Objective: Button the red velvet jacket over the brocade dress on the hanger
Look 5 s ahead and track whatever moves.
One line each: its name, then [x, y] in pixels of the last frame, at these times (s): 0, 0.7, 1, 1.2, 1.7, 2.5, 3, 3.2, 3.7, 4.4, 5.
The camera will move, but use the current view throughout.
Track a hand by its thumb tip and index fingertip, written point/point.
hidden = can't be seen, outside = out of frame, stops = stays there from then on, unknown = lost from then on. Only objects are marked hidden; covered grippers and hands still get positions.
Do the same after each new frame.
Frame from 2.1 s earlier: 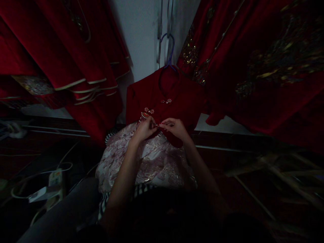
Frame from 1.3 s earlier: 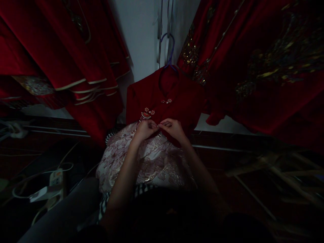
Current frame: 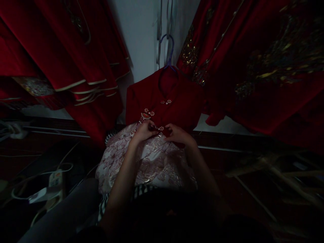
left hand: [158, 132]/[155, 125] [158, 131]/[158, 129] [160, 131]/[158, 129] [161, 131]/[158, 129] [159, 130]/[159, 130] [160, 130]/[159, 129] [155, 116]/[154, 116] [149, 113]/[151, 111] [147, 113]/[149, 112] [163, 106]/[163, 104] [165, 97]/[166, 98]
right hand: [164, 139]/[164, 128] [165, 128]/[166, 124] [163, 129]/[165, 127] [162, 130]/[164, 129] [162, 130]/[163, 129] [162, 130]/[163, 129] [166, 134]/[166, 133] [164, 135]/[164, 135] [163, 135]/[163, 134] [168, 139]/[167, 138] [177, 133]/[174, 131]

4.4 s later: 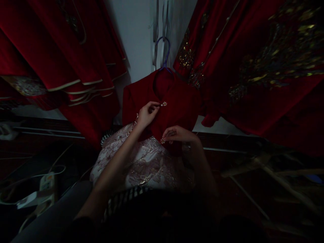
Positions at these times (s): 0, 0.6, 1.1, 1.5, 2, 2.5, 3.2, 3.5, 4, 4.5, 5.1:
red velvet jacket: [161, 107] [163, 107] [162, 107] [161, 90] [163, 88] [164, 93] [127, 123] stops
pink brocade dress: [143, 163] [143, 163] [143, 163] [143, 163] [143, 163] [143, 163] [150, 150] [150, 149] [149, 151] [157, 153] [151, 153]
left hand: [159, 108]/[160, 105] [161, 99]/[162, 100] [160, 101]/[159, 100] [148, 97]/[148, 96] [146, 88]/[148, 83] [135, 92]/[132, 93] [134, 92]/[130, 91] [125, 102]/[120, 102] [143, 101]/[139, 102] [166, 119]/[165, 118] [160, 119]/[159, 120]
right hand: [164, 140]/[163, 139] [173, 134]/[170, 132] [163, 91]/[162, 88] [175, 95]/[183, 93] [199, 86]/[197, 82] [198, 99]/[194, 98] [206, 92]/[203, 93] [207, 95]/[204, 97] [206, 107]/[203, 110] [207, 110]/[203, 113] [216, 107]/[209, 109]

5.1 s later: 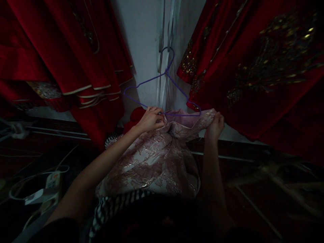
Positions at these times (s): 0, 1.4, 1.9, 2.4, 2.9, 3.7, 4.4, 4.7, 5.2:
red velvet jacket: [135, 117] [135, 117] [135, 117] [135, 117] [135, 117] [137, 118] [128, 109] [141, 110] [136, 107]
pink brocade dress: [154, 155] [154, 149] [154, 149] [154, 147] [155, 147] [157, 148] [158, 148] [159, 149] [156, 150]
left hand: [164, 123]/[162, 124] [126, 104]/[127, 104] [126, 104]/[127, 106] [133, 93]/[133, 94] [140, 87]/[141, 88] [140, 124]/[141, 121] [137, 81]/[134, 84] [151, 79]/[150, 77] [149, 75]/[150, 84]
right hand: [219, 113]/[212, 115] [199, 87]/[199, 88] [200, 88]/[199, 89] [198, 88]/[198, 90] [194, 89]/[194, 93] [194, 88]/[194, 93] [195, 90]/[194, 93] [191, 87]/[193, 94] [166, 98]/[162, 99]

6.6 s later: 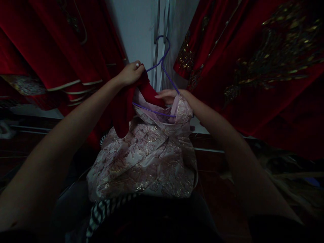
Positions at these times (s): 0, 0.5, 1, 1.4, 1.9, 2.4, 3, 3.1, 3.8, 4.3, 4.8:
red velvet jacket: [133, 97] [156, 91] [164, 95] [165, 94] [163, 94] [164, 96] [162, 92] [163, 93] [160, 103] stops
left hand: [142, 65]/[142, 72] [144, 81]/[141, 74] [148, 85]/[145, 76] [149, 85]/[147, 78] [149, 85]/[145, 78] [149, 87]/[146, 82] [145, 89]/[142, 88] [146, 96]/[142, 94] [164, 110]/[162, 102] [160, 110]/[159, 109] [163, 111]/[163, 111]
right hand: [151, 96]/[150, 100] [182, 86]/[182, 82] [211, 102]/[209, 96] [208, 97]/[208, 89] [206, 99]/[206, 92] [187, 95]/[184, 89] [180, 99]/[180, 91] [182, 99]/[184, 92] [167, 103]/[165, 100] [165, 109]/[165, 103] [165, 109]/[162, 105]

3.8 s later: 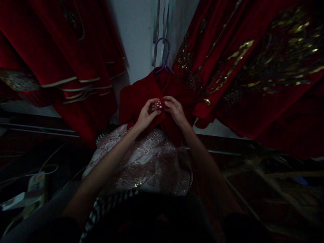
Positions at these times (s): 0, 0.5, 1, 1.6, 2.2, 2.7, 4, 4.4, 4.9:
left hand: [162, 110]/[160, 102] [158, 110]/[157, 109] [161, 111]/[161, 110] [163, 110]/[162, 111] [163, 109]/[161, 110] [162, 108]/[160, 107] stops
right hand: [165, 103]/[163, 100] [163, 109]/[163, 103] [164, 108]/[160, 104] [165, 109]/[164, 100] [164, 107]/[164, 99] [165, 105]/[165, 100] [165, 110]/[165, 102] stops

